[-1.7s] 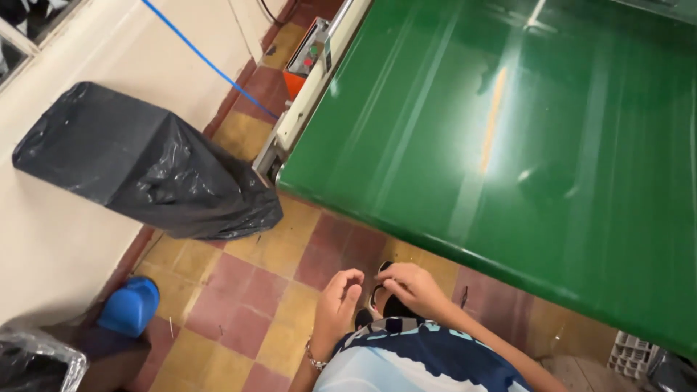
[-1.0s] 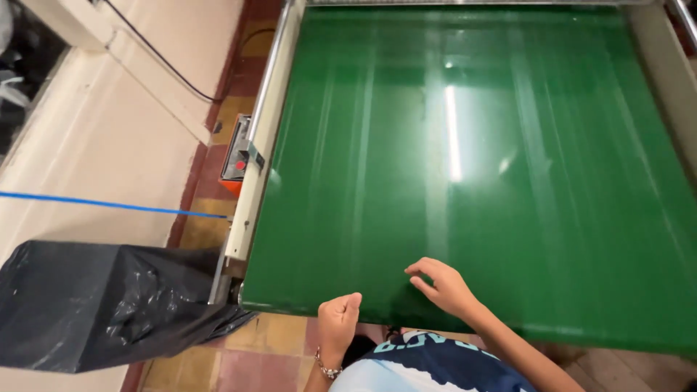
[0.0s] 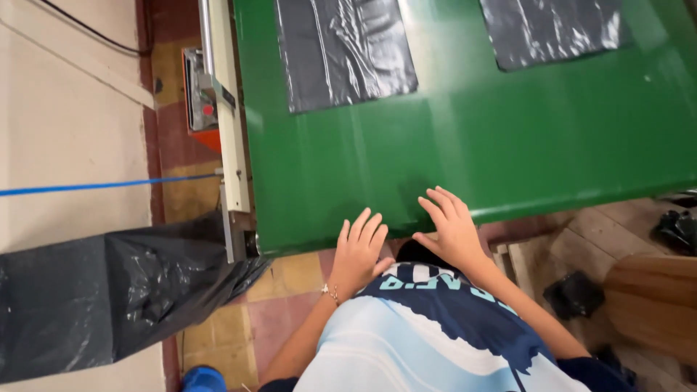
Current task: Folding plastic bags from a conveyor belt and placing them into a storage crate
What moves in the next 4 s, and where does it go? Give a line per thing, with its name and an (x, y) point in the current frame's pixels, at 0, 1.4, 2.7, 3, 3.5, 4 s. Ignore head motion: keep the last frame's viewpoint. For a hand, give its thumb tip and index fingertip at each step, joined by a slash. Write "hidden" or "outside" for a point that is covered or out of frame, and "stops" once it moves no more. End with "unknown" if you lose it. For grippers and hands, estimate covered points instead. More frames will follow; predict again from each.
black plastic bag: (346, 50) (349, 71) (351, 91) (362, 97) (386, 121) (395, 111)
black plastic bag: (553, 28) (553, 28) (553, 28) (553, 28) (553, 28) (615, 104)
left hand: (393, 259)/(385, 227) (288, 45)/(280, 46) (316, 135)/(309, 124) (336, 157)/(329, 157) (359, 115)/(351, 120) (383, 121)/(373, 105)
right hand: (415, 233)/(419, 201) (382, 21)/(385, 16) (394, 112)/(387, 98) (354, 157)/(338, 127) (399, 128)/(393, 130) (545, 158)/(548, 150)

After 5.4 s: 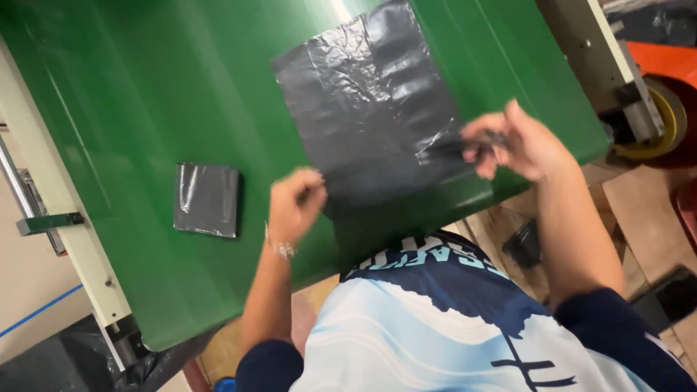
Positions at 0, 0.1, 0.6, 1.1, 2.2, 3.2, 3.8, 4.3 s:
black plastic bag: (370, 114) (380, 117) (380, 110) (381, 109) (380, 125) (412, 127) (437, 121) (227, 177)
left hand: (322, 181)/(322, 185) (300, 118)/(300, 120) (289, 70)/(280, 73) (296, 89)/(338, 87) (376, 156)/(346, 119) (375, 111)/(365, 127) (387, 130)/(377, 133) (181, 187)/(169, 197)
right hand: (510, 100)/(468, 128) (486, 36)/(464, 83) (394, 32)/outside (391, 36)/(390, 21) (378, 138)/(384, 90) (426, 142)/(419, 135) (443, 135)/(464, 109) (226, 194)/(222, 179)

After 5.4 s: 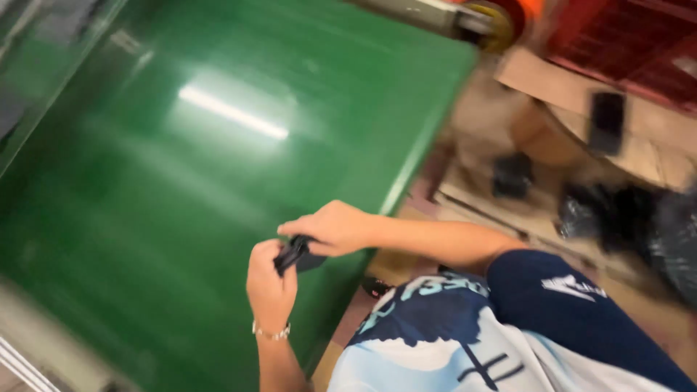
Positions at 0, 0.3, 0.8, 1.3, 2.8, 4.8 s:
black plastic bag: (296, 254) (455, 205) outside outside outside hidden
black plastic bag: (298, 254) (434, 216) outside (670, 157) (655, 154) (655, 154)
left hand: (289, 257)/(283, 246) (429, 197)/(430, 186) (587, 123)/(584, 111) (606, 133)/(605, 127) (615, 164)/(565, 130) (367, 229)/(368, 211)
right hand: (305, 245)/(282, 229) (456, 199)/(440, 188) outside outside (583, 156)/(546, 129) (354, 218)/(348, 255)

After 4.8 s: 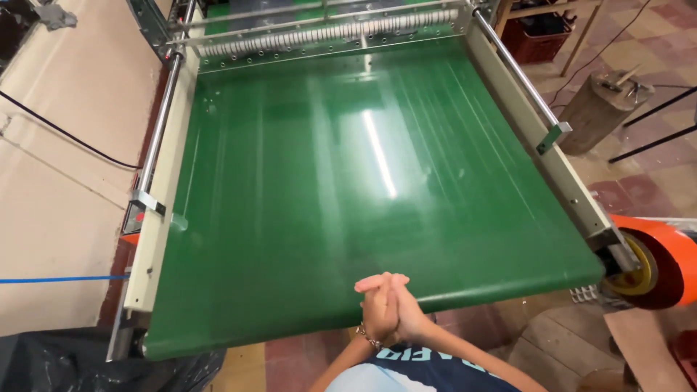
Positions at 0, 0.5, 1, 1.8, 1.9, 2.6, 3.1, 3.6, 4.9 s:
black plastic bag: hidden hidden (418, 141) (418, 141) (418, 141) (436, 188) (451, 172) (460, 139) (430, 177)
left hand: (393, 293)/(407, 283) (389, 286)/(384, 265) (384, 275)/(387, 267) (421, 305)/(424, 270) (424, 302)/(429, 263) (424, 322)/(426, 280) (420, 286)/(421, 282) (402, 239)/(402, 237) (368, 177)/(403, 184)
right hand: (393, 273)/(362, 293) (455, 261)/(447, 259) (471, 256)/(479, 242) (493, 231)/(516, 219) (497, 235)/(522, 224) (513, 273)/(529, 272) (524, 249)/(528, 234) (534, 224)/(514, 228) (455, 166)/(454, 167)

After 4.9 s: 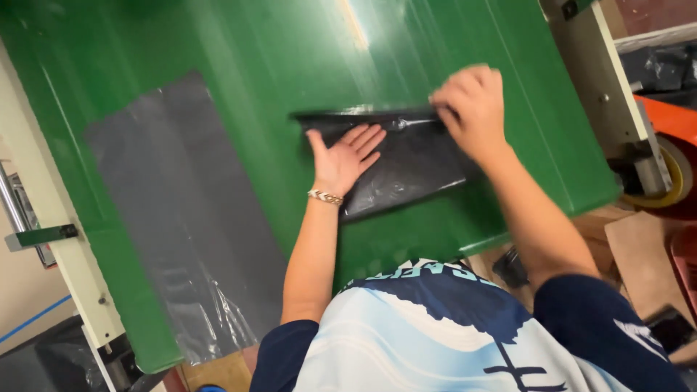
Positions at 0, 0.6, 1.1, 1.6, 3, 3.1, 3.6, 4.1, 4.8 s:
black plastic bag: (397, 158) (401, 180) (388, 183) (423, 195) (424, 178) stops
black plastic bag: (185, 218) (185, 218) (185, 218) (185, 218) (201, 220) (197, 210) (214, 142) (208, 144) (203, 181)
left hand: (311, 129)/(364, 127) (357, 169)/(339, 152) (368, 225)/(346, 185) (395, 189)/(395, 201) (200, 337)/(195, 326) (179, 315)/(174, 308) (90, 128)/(93, 134) (110, 145)/(132, 144) (103, 198)/(98, 190)
right hand: (436, 98)/(435, 102) (428, 178)/(428, 160) (409, 168)/(425, 122) (418, 227)/(409, 215) (285, 318)/(272, 308) (273, 295)/(265, 291) (194, 88)/(204, 86) (204, 87)/(209, 70) (221, 196)/(215, 192)

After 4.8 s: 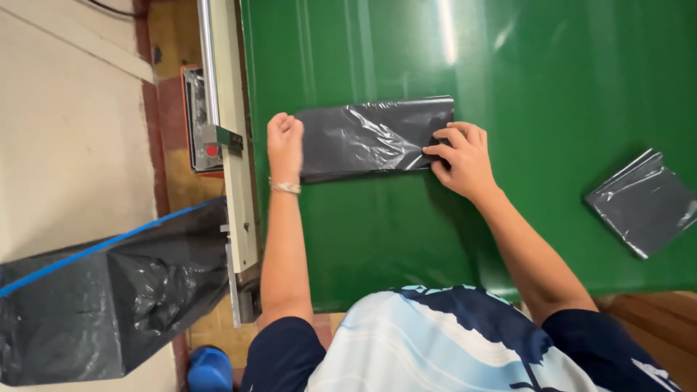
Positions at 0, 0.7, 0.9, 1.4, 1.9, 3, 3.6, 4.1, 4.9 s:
black plastic bag: (645, 204) (645, 204) (645, 204) (645, 204) (645, 204) (633, 200) outside outside outside
black plastic bag: (374, 138) (374, 132) (391, 141) (420, 156) (420, 160) (660, 203) outside outside outside
left hand: (299, 122)/(289, 113) (339, 181)/(330, 160) (348, 191)/(344, 192) (375, 141)/(370, 145) (395, 143)/(383, 135) (636, 175)/(617, 154) outside outside outside
right hand: (431, 157)/(429, 151) (392, 150)/(396, 107) (364, 201)/(351, 170) (425, 169)/(417, 170) (444, 199)/(453, 185) (658, 215)/outside outside outside outside

